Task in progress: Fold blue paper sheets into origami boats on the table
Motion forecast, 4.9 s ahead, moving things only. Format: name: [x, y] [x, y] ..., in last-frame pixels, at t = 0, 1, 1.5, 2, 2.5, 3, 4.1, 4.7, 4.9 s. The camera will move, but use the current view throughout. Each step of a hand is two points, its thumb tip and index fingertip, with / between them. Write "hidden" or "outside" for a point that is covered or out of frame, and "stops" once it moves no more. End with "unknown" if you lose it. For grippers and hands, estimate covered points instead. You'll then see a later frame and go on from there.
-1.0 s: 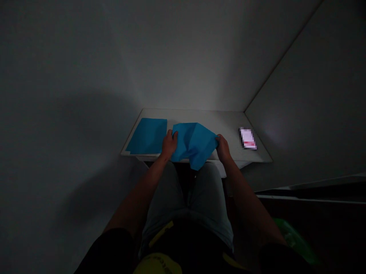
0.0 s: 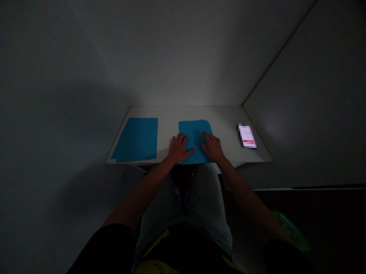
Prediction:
creased blue paper sheet: [195, 141] [198, 147] [197, 145] [149, 135] [140, 139] stops
left hand: [193, 149]/[187, 137] [187, 140]/[180, 136] [186, 139]/[186, 141] [136, 132]/[135, 131] [149, 138]/[142, 130] [146, 137]/[139, 132] [137, 138]/[122, 134] [137, 139]/[116, 130] [132, 136]/[119, 130]
right hand: [202, 142]/[201, 135] [204, 145]/[206, 137] stops

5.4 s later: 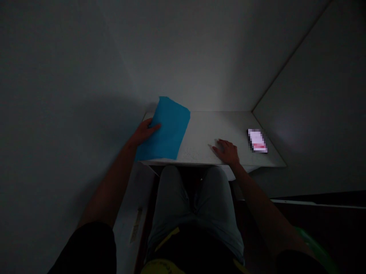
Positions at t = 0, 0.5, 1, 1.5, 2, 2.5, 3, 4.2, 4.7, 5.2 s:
creased blue paper sheet: [168, 129] [200, 140] [201, 148] [200, 145] [202, 142] [201, 145] [201, 144] [205, 148] [206, 149] [201, 149]
left hand: [160, 125]/[159, 122] [189, 138]/[187, 137] [190, 145]/[186, 140] [188, 143]/[185, 138] [187, 128]/[181, 134] [196, 148]/[195, 140] [194, 143]/[190, 136] [197, 155]/[201, 148] [198, 157]/[201, 150] [200, 159]/[201, 148]
right hand: [215, 147]/[217, 141] [213, 142]/[212, 145] [217, 145]/[217, 138] [219, 146]/[217, 139] [225, 131]/[226, 134] [209, 142]/[208, 134] [209, 147]/[211, 138] [207, 147]/[214, 137] [209, 149]/[213, 139] [204, 155]/[203, 146]

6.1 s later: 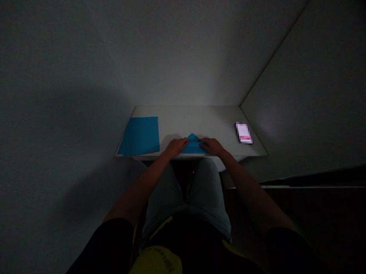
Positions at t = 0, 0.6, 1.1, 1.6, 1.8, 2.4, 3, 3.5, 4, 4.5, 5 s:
creased blue paper sheet: [193, 145] [192, 144] [193, 152] [194, 146] [194, 147] [194, 154] [194, 154] [194, 155] [194, 157] [193, 136] [192, 138]
left hand: [188, 143]/[187, 144] [184, 150]/[189, 147] [181, 158]/[185, 154] [183, 143]/[180, 136] [182, 143]/[180, 137] [178, 157]/[184, 153] [181, 153]/[180, 145] [181, 153]/[181, 147] [181, 158]/[182, 154] [182, 139]/[180, 138] [184, 143]/[182, 140]
right hand: [200, 145]/[197, 143] [199, 148]/[196, 143] [208, 158]/[202, 153] [205, 141]/[207, 132] [204, 144]/[203, 139] [209, 157]/[203, 152] [205, 152]/[203, 143] [205, 152]/[205, 147] [207, 160]/[207, 154] [208, 139]/[208, 138] [202, 143]/[204, 138]

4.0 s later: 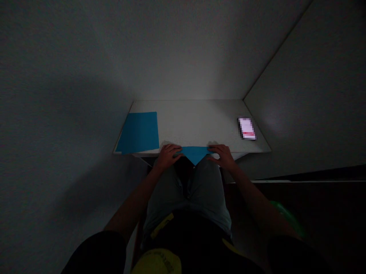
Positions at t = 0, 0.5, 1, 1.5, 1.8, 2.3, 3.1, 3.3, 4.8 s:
creased blue paper sheet: [194, 154] [194, 132] [193, 134] [192, 133] [192, 134] [191, 132] [192, 134] stops
left hand: [181, 155]/[183, 151] [182, 135]/[180, 135] [184, 139]/[182, 136] [183, 139]/[182, 135] [182, 138]/[181, 135] [183, 139]/[181, 136] [182, 138]/[181, 138] stops
right hand: [208, 156]/[208, 151] [210, 135]/[210, 134] [203, 139]/[205, 134] [204, 138]/[203, 136] [204, 138]/[205, 134] [230, 130]/[233, 127] [215, 134]/[218, 130] [204, 138]/[207, 133] [204, 131]/[202, 130]

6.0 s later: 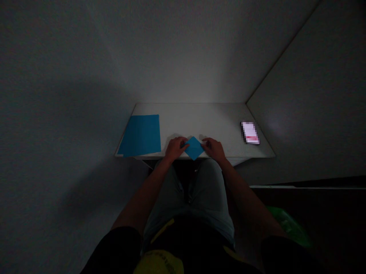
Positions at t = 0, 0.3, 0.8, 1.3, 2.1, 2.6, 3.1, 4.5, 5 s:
creased blue paper sheet: [194, 148] [194, 148] [195, 149] [197, 142] [197, 139] [196, 138] [194, 140] [194, 135] [194, 138]
left hand: [188, 145]/[188, 141] [189, 147]/[192, 143] [187, 150]/[190, 145] [190, 144]/[189, 141] [195, 147]/[194, 140] [195, 149]/[194, 139] [191, 146]/[191, 136] [182, 132]/[180, 136] [189, 137]/[186, 141]
right hand: [203, 144]/[202, 141] [201, 151]/[197, 145] [203, 149]/[199, 145] [204, 138]/[204, 139] [194, 144]/[197, 134] [194, 145]/[194, 136] [197, 144]/[196, 135] [206, 135]/[207, 135] [201, 138]/[205, 141]

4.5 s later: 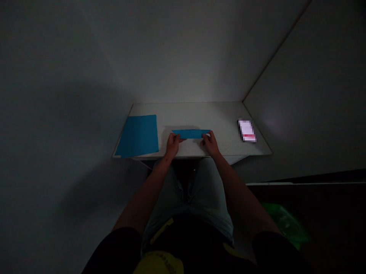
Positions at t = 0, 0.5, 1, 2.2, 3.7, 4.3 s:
creased blue paper sheet: [191, 134] [191, 137] [188, 139] hidden [235, 113] [235, 113]
smooth blue paper sheet: [139, 135] [139, 135] [139, 135] [139, 135] [141, 132] [180, 133]
left hand: [180, 132]/[177, 136] [186, 136]/[184, 141] [175, 130]/[177, 138] [182, 135]/[183, 138] [146, 144]/[148, 144] [157, 99]/[162, 100]

